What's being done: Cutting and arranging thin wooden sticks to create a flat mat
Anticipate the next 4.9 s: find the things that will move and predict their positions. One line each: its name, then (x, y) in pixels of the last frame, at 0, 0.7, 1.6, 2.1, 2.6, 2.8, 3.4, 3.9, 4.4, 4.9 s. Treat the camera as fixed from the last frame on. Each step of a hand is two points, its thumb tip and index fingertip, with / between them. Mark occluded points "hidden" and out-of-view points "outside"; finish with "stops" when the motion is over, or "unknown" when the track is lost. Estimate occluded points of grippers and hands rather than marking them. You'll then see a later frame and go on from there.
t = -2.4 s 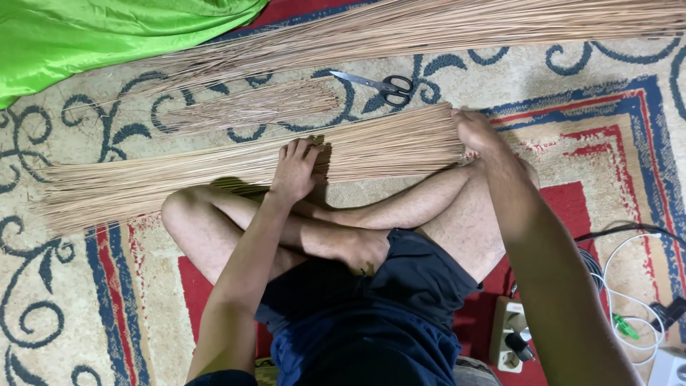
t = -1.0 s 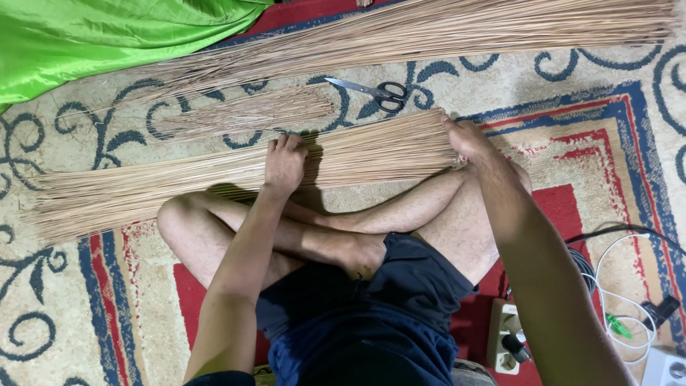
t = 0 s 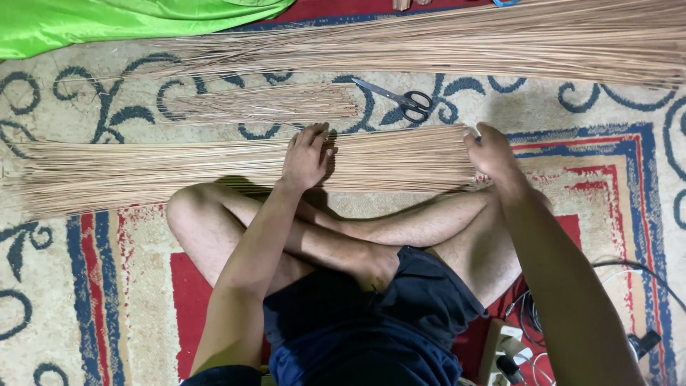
thin wooden stick: hidden hidden (348, 67) (357, 121) (366, 133) (375, 135) (374, 140) (378, 143) (381, 143) (412, 124)
left hand: (332, 152)/(328, 132) (327, 89)/(323, 86) (331, 83)/(328, 80) (346, 127)/(350, 124) (320, 138)/(319, 142) (359, 146)/(360, 147) (319, 148)/(317, 148) (366, 151)/(366, 147) (349, 146)/(347, 148) (376, 134)/(377, 134)
right hand: (467, 137)/(478, 133) (374, 88)/(376, 83) (366, 78)/(368, 73) (365, 125)/(365, 124) (415, 138)/(412, 135) (386, 145)/(384, 143) (428, 145)/(429, 148) (392, 151)/(395, 153) (411, 149)/(411, 146) (451, 137)/(447, 136)

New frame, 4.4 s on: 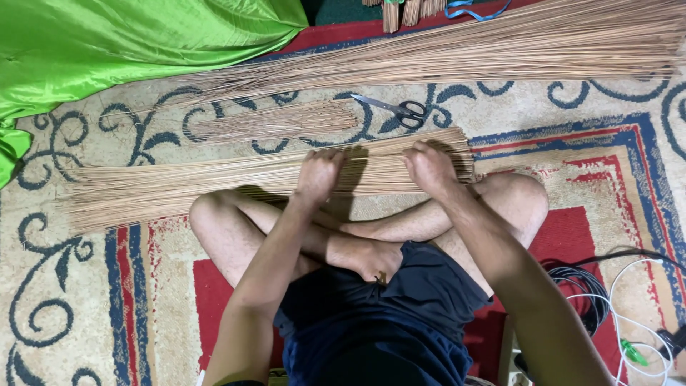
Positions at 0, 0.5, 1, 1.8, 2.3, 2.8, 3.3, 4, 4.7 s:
thin wooden stick: (375, 157) (402, 137) (422, 130) (417, 134) (417, 135) (420, 137) (416, 140) (408, 145) (394, 153)
thin wooden stick: hidden hidden hidden (417, 136) (417, 136) (419, 138) (415, 141) (409, 146) (394, 154)
left hand: (343, 161)/(342, 162) (368, 149)/(369, 149) (381, 148)/(383, 151) (380, 150)/(381, 148) (374, 148)/(375, 148) (374, 147)/(379, 148) (371, 152)/(375, 156) (372, 156)/(373, 158) (349, 162)/(348, 166)
right hand: (405, 161)/(406, 159) (442, 147)/(438, 146) (465, 144)/(457, 142) (463, 146)/(461, 140) (472, 134)/(468, 124) (472, 129)/(475, 122) (464, 131)/(473, 121) (451, 129)/(464, 110) (444, 155)/(444, 155)

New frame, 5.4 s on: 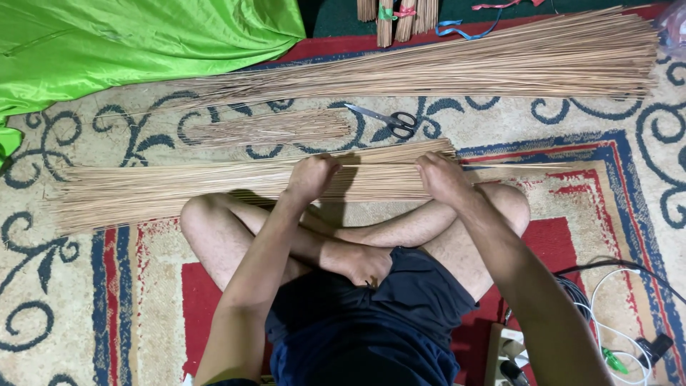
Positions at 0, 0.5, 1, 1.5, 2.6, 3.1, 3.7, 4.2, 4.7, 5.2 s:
black-handled scissors: (388, 119) (388, 119) (388, 119) (388, 119) (388, 119) (388, 119) (388, 119) (393, 114) (391, 117) (336, 128)
thin wooden stick: (377, 165) (373, 168) (423, 164) (423, 165) (376, 167) (359, 168) (351, 172) (342, 169) stops
thin wooden stick: (377, 166) (379, 170) (486, 165) (498, 170) (520, 178) (545, 168) stops
left hand: (336, 168)/(337, 170) (363, 176)/(363, 178) (342, 169)/(342, 173) (347, 171)/(349, 170) (362, 173)/(357, 167) (329, 164)/(335, 155) (316, 161)/(316, 149) (308, 157)/(309, 147) (313, 155)/(311, 144) (320, 153)/(322, 142)
right hand: (421, 171)/(420, 169) (382, 178)/(383, 175) (409, 171)/(406, 167) (405, 170)/(405, 169) (380, 173)/(376, 171) (372, 175)/(371, 180) (377, 179)/(374, 189) (409, 125)/(410, 123) (406, 140)/(413, 133) (361, 147)/(370, 140)

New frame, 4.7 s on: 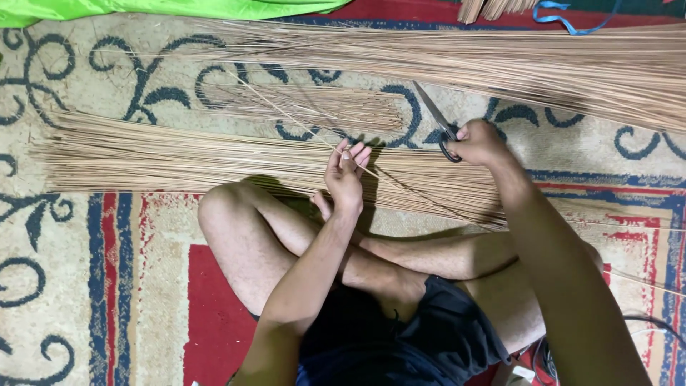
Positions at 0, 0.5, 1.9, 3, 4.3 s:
black-handled scissors: (443, 125) (388, 148) (362, 144) (448, 124) (448, 124)
thin wooden stick: (371, 174) (376, 173) (381, 174) (378, 180) (466, 186)
thin wooden stick: (600, 223) (600, 223) (600, 223) (600, 223) (497, 191)
left hand: (343, 155)/(343, 140) (352, 154)/(356, 140) (356, 155)/(362, 144) (342, 155)/(346, 144) (371, 176)/(376, 164)
right hand: (450, 152)/(457, 144) (411, 171)/(421, 161) (389, 141)/(394, 132) (462, 147)/(469, 138) (409, 180)/(405, 175)

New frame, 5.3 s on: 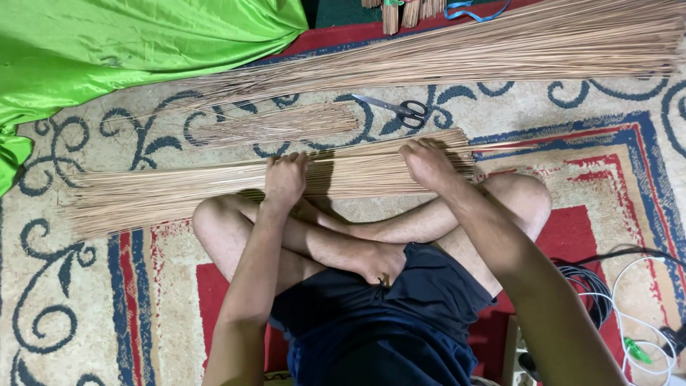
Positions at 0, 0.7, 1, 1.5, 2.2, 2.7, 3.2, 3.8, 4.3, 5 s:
thin wooden stick: (359, 154) (365, 158) (361, 155) (329, 152) (333, 150) (328, 157) (320, 161) (323, 161) (323, 162) hidden
thin wooden stick: (359, 155) (368, 157) (366, 154) (335, 149) (339, 147) (327, 154) (304, 159) (320, 152) (313, 155) hidden
left hand: (305, 167)/(303, 162) (316, 169)/(323, 167) (312, 168)/(316, 166) (310, 158)/(316, 156) (318, 157)/(330, 154) (324, 159)/(332, 157) (318, 167)/(333, 156) (328, 168)/(335, 164) (329, 169)/(336, 161) (228, 132)/(230, 121)
right hand: (407, 158)/(408, 157) (412, 162)/(408, 156) (420, 157)/(420, 151) (469, 128)/(465, 131) (474, 132)/(467, 130) (464, 151)/(463, 146) (470, 159)/(470, 159) (474, 146)/(472, 149) (479, 144)/(476, 150) (344, 144)/(343, 140)

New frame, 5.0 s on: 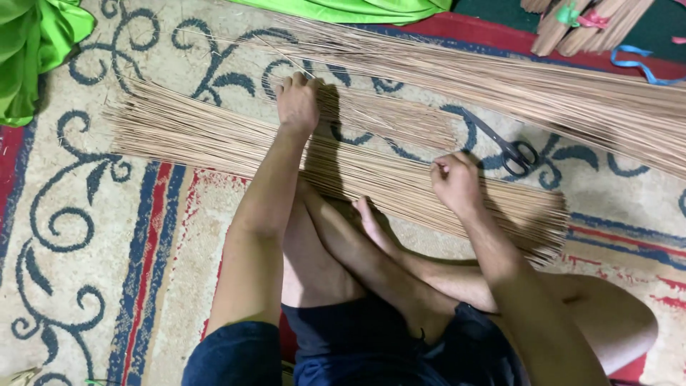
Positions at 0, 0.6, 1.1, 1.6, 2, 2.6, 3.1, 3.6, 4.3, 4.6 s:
thin wooden stick: hidden hidden hidden hidden (387, 70) (398, 103) (407, 160) (426, 182) (444, 194) (443, 189)
left hand: (310, 99)/(316, 88) (308, 73)/(309, 62) (351, 82)/(352, 79) (358, 75)/(359, 64) (367, 76)/(370, 66) (373, 112)/(368, 113) (344, 151)/(341, 150) (398, 177)/(404, 175) (439, 204)/(436, 206) (388, 186)/(390, 185)
right hand: (436, 168)/(436, 162) (408, 156)/(404, 151) (407, 141)/(407, 136) (409, 143)/(407, 139) (405, 147)/(403, 145) (415, 133)/(419, 111) (447, 168)/(449, 166) (446, 188)/(446, 184) (449, 201)/(450, 198) (491, 208)/(493, 205)

